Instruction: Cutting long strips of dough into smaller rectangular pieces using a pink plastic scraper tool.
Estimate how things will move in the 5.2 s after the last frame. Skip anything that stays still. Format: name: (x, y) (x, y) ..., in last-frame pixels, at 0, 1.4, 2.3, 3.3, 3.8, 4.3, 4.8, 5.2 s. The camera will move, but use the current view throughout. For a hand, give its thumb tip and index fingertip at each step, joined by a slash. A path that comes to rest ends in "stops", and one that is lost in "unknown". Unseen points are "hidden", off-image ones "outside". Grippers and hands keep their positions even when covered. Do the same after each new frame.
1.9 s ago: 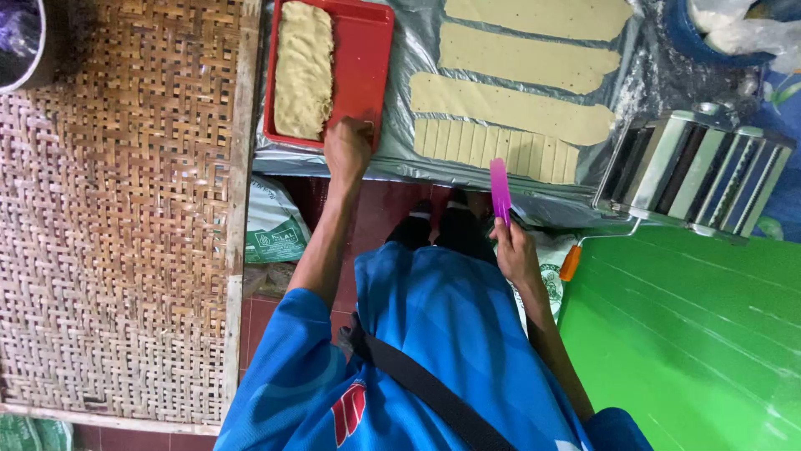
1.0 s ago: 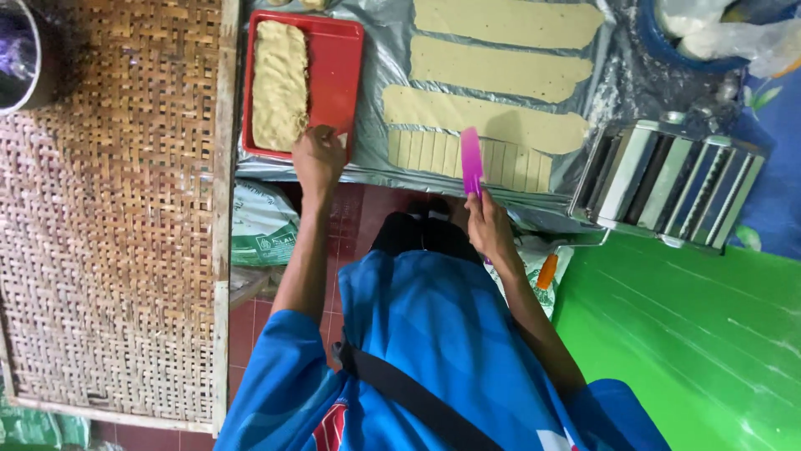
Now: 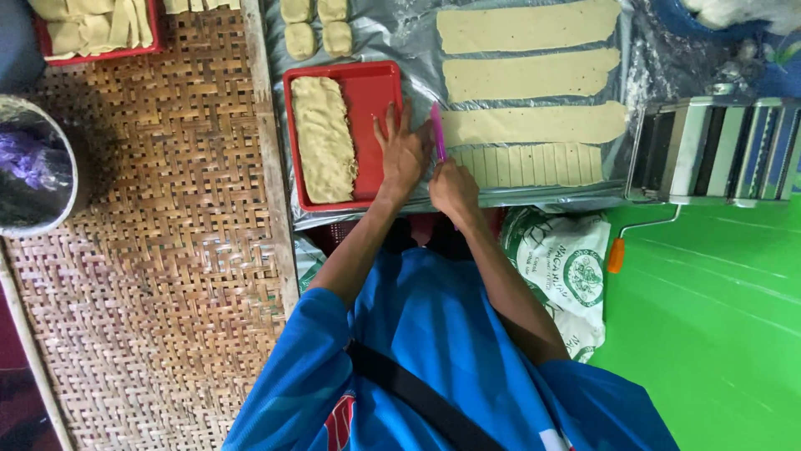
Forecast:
pink plastic knife: (441, 145) (465, 184) (436, 162) (430, 159) (430, 170) (434, 178) (436, 156) (435, 157)
small dough scrap: hidden (380, 177) (367, 181) stops
left hand: (431, 146)/(431, 124) (367, 156)/(367, 150) (367, 179)/(367, 178) (430, 167)/(420, 133) (412, 155)/(417, 130) (409, 153)/(415, 127) (430, 158)/(421, 127) (431, 159)/(423, 128)
right hand: (440, 166)/(443, 177) (465, 194)/(459, 213) (431, 174)/(438, 179) (424, 169)/(433, 177) (426, 185)/(434, 192) (427, 195)/(435, 201) (434, 163)/(440, 175) (433, 164)/(439, 176)

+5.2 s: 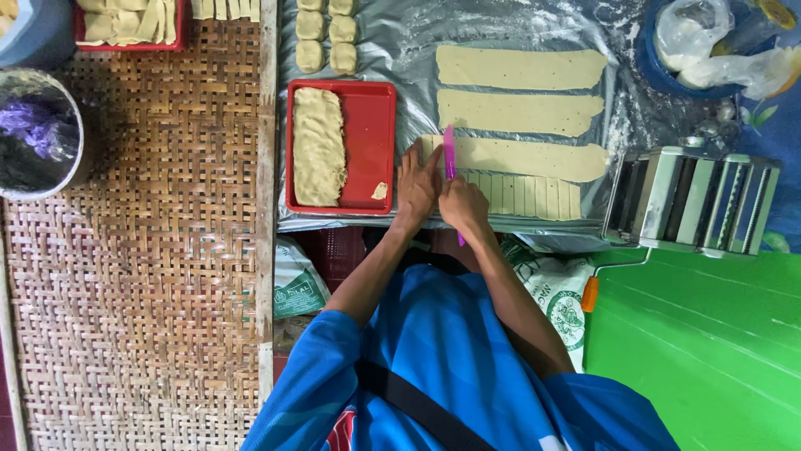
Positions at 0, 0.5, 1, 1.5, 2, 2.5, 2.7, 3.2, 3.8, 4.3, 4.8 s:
pink plastic knife: (451, 175) (449, 175) (452, 195) (452, 187) (461, 182) (460, 180) (458, 177) (458, 187) (461, 202) (463, 173) (482, 189)
left hand: (444, 177)/(441, 147) (439, 176)/(442, 146) (437, 172)/(443, 144) (437, 168)/(443, 144) (448, 176)/(451, 146) (449, 177)/(451, 148) (449, 175)/(450, 145) (447, 172)/(450, 147) (443, 172)/(446, 146) (448, 177)/(449, 155) (453, 179)/(458, 160)
right hand: (448, 182)/(451, 194) (445, 184)/(448, 192) (444, 211)/(448, 220) (443, 195)/(448, 206) (458, 188)/(461, 198) (456, 186)/(460, 195) (452, 185)/(455, 195) (449, 199)/(453, 210) (456, 211)/(459, 220) (456, 182)/(459, 193) (477, 192)/(479, 202)

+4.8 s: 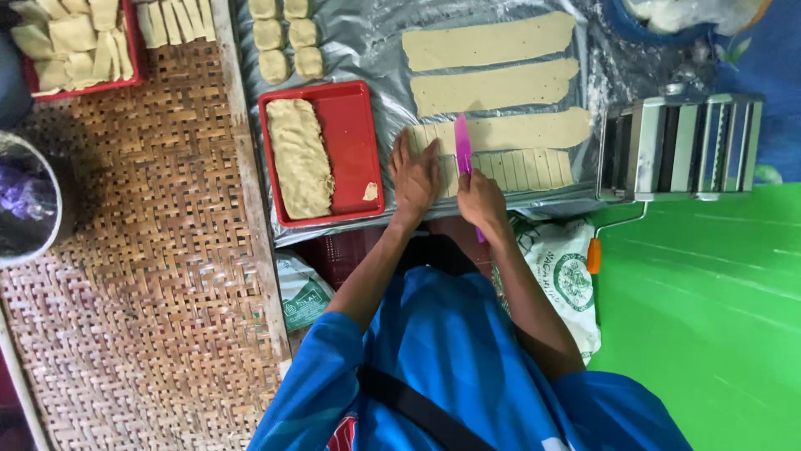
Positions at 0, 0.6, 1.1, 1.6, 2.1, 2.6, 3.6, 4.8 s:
pink plastic knife: (466, 169) (459, 167) (444, 164) (446, 165) (450, 174) (452, 176) (463, 170) (463, 175)
right hand: (461, 173)/(465, 183) (452, 174)/(459, 182) (442, 171)/(450, 177) (443, 174)/(449, 180) (442, 186)/(450, 195) (443, 192)/(448, 200) (458, 177)/(465, 187) (455, 186)/(463, 199)

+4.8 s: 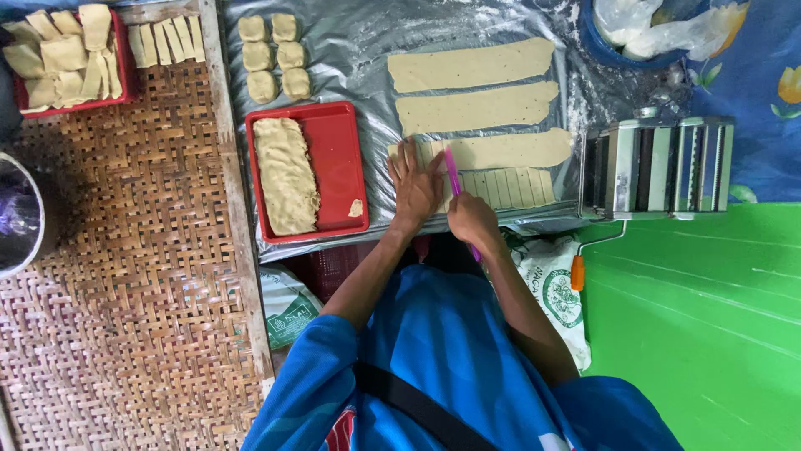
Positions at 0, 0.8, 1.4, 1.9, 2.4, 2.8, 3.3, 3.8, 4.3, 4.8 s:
pink plastic knife: (457, 192) (459, 190) (465, 183) (463, 179) (462, 183) (469, 202) (461, 176) (471, 200) (484, 187) (466, 175)
right hand: (449, 202)/(457, 215) (453, 197)/(460, 211) (462, 187)/(468, 195) (459, 186)/(466, 194) (455, 192)/(463, 204) (463, 209)/(468, 223) (453, 183)/(461, 197) (466, 207)/(472, 221) (477, 192)/(482, 206) (461, 178)/(467, 192)

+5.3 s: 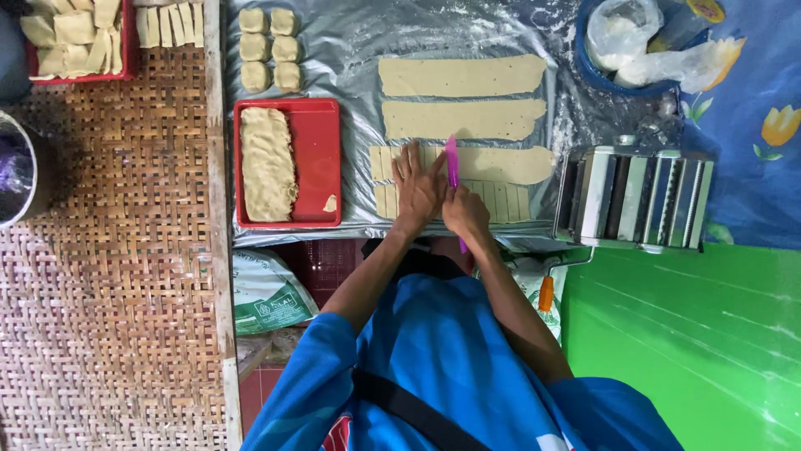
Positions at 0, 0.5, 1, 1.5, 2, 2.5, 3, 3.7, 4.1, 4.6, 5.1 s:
pink plastic knife: (454, 183) (453, 188) (454, 206) (450, 185) (455, 208) (461, 201) (463, 186) (462, 185) (466, 211) (465, 192) (467, 208)
right hand: (451, 188)/(456, 199) (448, 198)/(453, 205) (448, 213)/(452, 225) (446, 192)/(449, 204) (450, 215)/(455, 229) (455, 207)/(458, 223) (459, 189)/(463, 201) (456, 190)/(460, 205) (462, 216)/(464, 226) (459, 200)/(464, 210) (462, 214)/(466, 227)

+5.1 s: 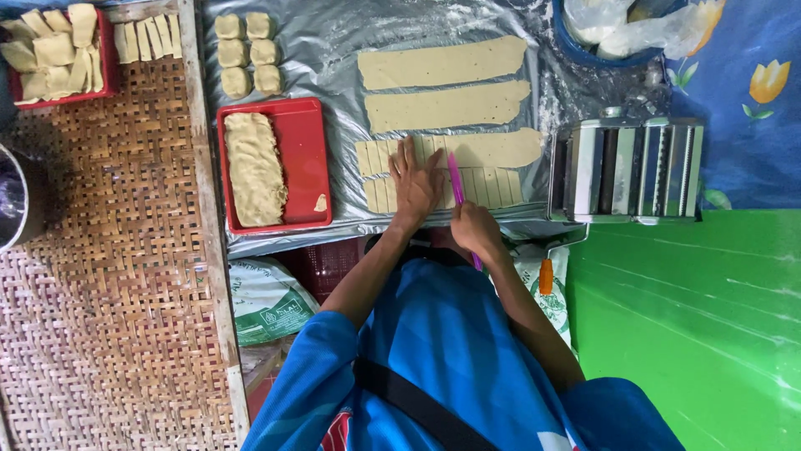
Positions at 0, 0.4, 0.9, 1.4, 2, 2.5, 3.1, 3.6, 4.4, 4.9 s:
pink plastic knife: (459, 200) (468, 185) (466, 178) (464, 174) (469, 199) (465, 175) (473, 198) (480, 183) (476, 176) (477, 191)
left hand: (441, 176)/(441, 153) (445, 176)/(451, 151) (448, 179)/(451, 154) (450, 180)/(452, 153) (450, 181)/(454, 155) (451, 181)/(452, 157) (451, 181)/(453, 160) (454, 179)/(460, 152) (459, 179)/(463, 151) (462, 181)/(463, 152)
right hand: (454, 206)/(460, 219) (460, 191)/(466, 205) (463, 180)/(467, 190) (459, 180)/(464, 195) (463, 207)/(467, 220) (456, 184)/(461, 197) (467, 205)/(470, 220) (475, 187)/(479, 197) (474, 177)/(478, 186) (468, 199)/(476, 212)

